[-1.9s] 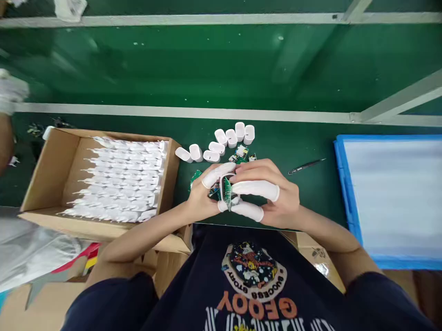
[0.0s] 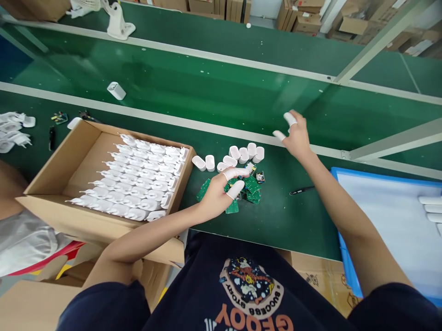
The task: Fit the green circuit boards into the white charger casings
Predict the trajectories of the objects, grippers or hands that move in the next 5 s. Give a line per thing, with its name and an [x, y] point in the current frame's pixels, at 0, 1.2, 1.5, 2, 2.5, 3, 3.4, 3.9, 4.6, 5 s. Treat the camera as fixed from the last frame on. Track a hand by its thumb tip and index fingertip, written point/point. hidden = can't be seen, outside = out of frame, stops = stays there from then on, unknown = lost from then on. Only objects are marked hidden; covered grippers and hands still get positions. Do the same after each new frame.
white charger casing: [259, 154] [254, 219] [254, 217] [255, 218] [250, 222] stops
green circuit board: [260, 177] [267, 179] [267, 179] [270, 183] [273, 193] [261, 204] [262, 218] [261, 225] [261, 226] [262, 234]
left hand: [244, 183]/[250, 175] [251, 238]/[259, 215] [254, 235]/[256, 215] [251, 229]/[262, 213] [249, 229]/[258, 213] [266, 224]/[268, 214] [268, 244]/[267, 237] [264, 247]/[261, 253] [261, 254]/[261, 254] [262, 263]/[263, 258]
right hand: [275, 132]/[281, 118] [272, 187]/[269, 179] [272, 187]/[263, 176] [274, 189]/[269, 184] [277, 198]/[272, 185] [264, 209]/[263, 196] [270, 224]/[262, 213] [266, 238]/[259, 225] [260, 238]/[258, 226] [259, 240]/[258, 234]

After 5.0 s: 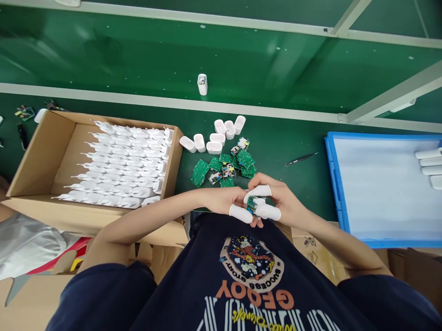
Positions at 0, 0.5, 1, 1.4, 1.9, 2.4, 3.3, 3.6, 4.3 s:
white charger casing: [245, 198] [245, 198] [245, 198] [245, 198] [248, 196] [254, 192] [262, 193] [263, 190] [271, 187]
green circuit board: [253, 204] [257, 200] [255, 199] [257, 186] [276, 185] [269, 202] [266, 200] [267, 196] [260, 191]
left hand: [253, 230]/[256, 226] [259, 220]/[256, 217] [258, 219]/[259, 215] [257, 201]/[253, 187] [237, 194]/[241, 195] [255, 204]/[264, 184] [256, 204]/[266, 183] [254, 202]/[265, 183] [255, 201]/[263, 181]
right hand: [250, 210]/[250, 205] [268, 192]/[249, 198] [253, 199]/[247, 198] [254, 198]/[257, 177] [274, 196]/[277, 176] [260, 218]/[271, 192] [256, 215]/[268, 189] [257, 210]/[266, 184] [260, 214]/[268, 182]

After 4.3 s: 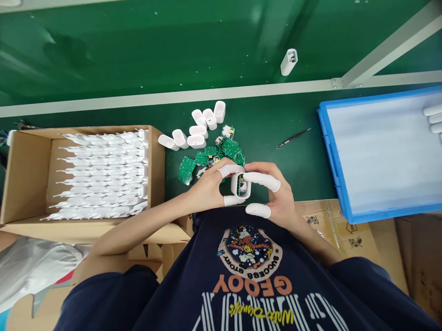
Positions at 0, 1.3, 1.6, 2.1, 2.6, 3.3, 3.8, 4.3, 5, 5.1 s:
white charger casing: [240, 186] [249, 63] stops
white charger casing: [219, 111] [219, 111] [222, 114] [236, 188] [236, 204] [238, 188] [234, 181] [232, 195] [231, 190] [231, 188]
green circuit board: hidden [223, 162] [223, 162] [223, 162] [232, 163] [261, 176] [261, 175] [263, 171] [261, 187] [255, 189]
left hand: [241, 195]/[246, 173] [238, 194]/[243, 191] [242, 199]/[242, 178] [243, 208]/[239, 195] [237, 226]/[236, 212] [244, 209]/[244, 181] [240, 196]/[243, 166] [238, 216]/[242, 178] [239, 209]/[240, 170] [238, 203]/[240, 167]
right hand: [242, 211]/[245, 177] [220, 115]/[214, 84] [219, 122]/[215, 102] [227, 161]/[225, 148] [243, 161]/[244, 159] [267, 182]/[265, 165] [269, 183]/[257, 174] [263, 176]/[262, 171] [262, 199]/[258, 173] [257, 206]/[258, 175]

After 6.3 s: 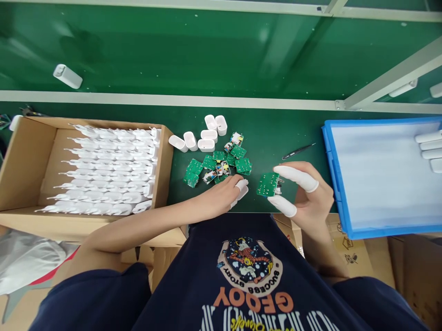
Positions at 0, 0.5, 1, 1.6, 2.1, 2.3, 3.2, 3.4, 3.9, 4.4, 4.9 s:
white charger casing: [241, 192] [252, 194] hidden hidden hidden hidden hidden hidden hidden hidden hidden
green circuit board: [269, 185] [250, 186] [251, 187] [253, 196] [253, 197] [252, 194] [255, 200] [255, 201] [256, 207] stops
left hand: [235, 200]/[250, 186] [253, 198]/[260, 185] [243, 186]/[261, 189] [257, 208]/[258, 196] [258, 210]/[261, 198] [255, 207]/[258, 193] [259, 210]/[262, 206] [258, 213]/[259, 212] [255, 220]/[261, 220] [258, 213]/[259, 214] [253, 211]/[263, 214]
right hand: [268, 194]/[278, 169] [248, 206]/[249, 180] [247, 199]/[250, 175] [259, 203]/[249, 182] [257, 202]/[253, 184] [255, 200]/[247, 178] [260, 208]/[251, 190] [262, 208]/[250, 192] [259, 213]/[254, 198] [254, 211]/[249, 195] [264, 207]/[253, 196]

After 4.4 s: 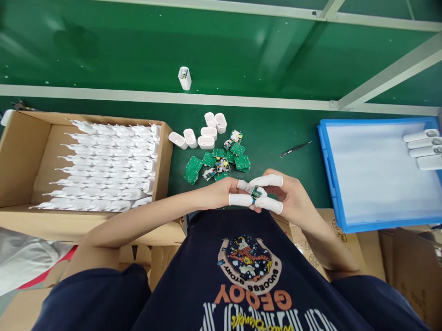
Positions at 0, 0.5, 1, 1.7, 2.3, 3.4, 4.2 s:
white charger casing: hidden hidden hidden hidden [247, 187] [256, 181] [262, 181]
green circuit board: [256, 195] [257, 197] [256, 199] [251, 178] [267, 184] [261, 185] [257, 185]
left hand: [259, 205]/[259, 207] [254, 202]/[263, 206] [255, 204]/[263, 209] [251, 190]/[251, 171] [242, 192]/[250, 182] [251, 194]/[261, 172] [252, 197]/[262, 171]
right hand: [254, 203]/[249, 188] [265, 198]/[254, 189] [261, 203]/[254, 190] [251, 188]/[251, 168] [267, 193]/[269, 172] [257, 199]/[272, 174] [250, 198]/[262, 173]

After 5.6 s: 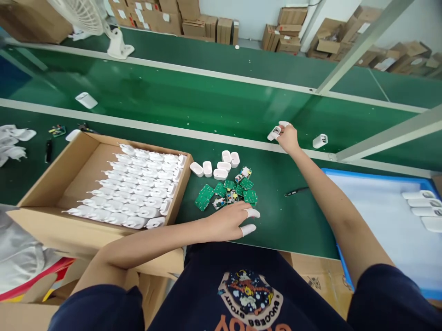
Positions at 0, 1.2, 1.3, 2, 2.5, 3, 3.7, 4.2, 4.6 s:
white charger casing: [274, 133] [292, 137] [292, 137] [292, 137] [292, 137] [292, 137] [292, 137] [292, 137] hidden
green circuit board: [239, 177] [258, 213] [258, 213] [260, 227] [257, 228] [256, 230] [252, 206] [251, 202] [257, 203]
left hand: [255, 228]/[259, 219] [254, 211]/[267, 211] [254, 215]/[266, 205] [262, 230]/[265, 220] [261, 228]/[268, 228] [261, 236]/[266, 228] [259, 219]/[252, 203] [258, 216]/[253, 198] [259, 218]/[258, 202]
right hand: [271, 133]/[276, 124] [269, 223]/[264, 215] [266, 222]/[265, 212] [257, 237]/[260, 210] [261, 229]/[257, 214] [260, 228]/[259, 220] [252, 215]/[252, 199] [255, 207]/[255, 197] [264, 211]/[266, 193]

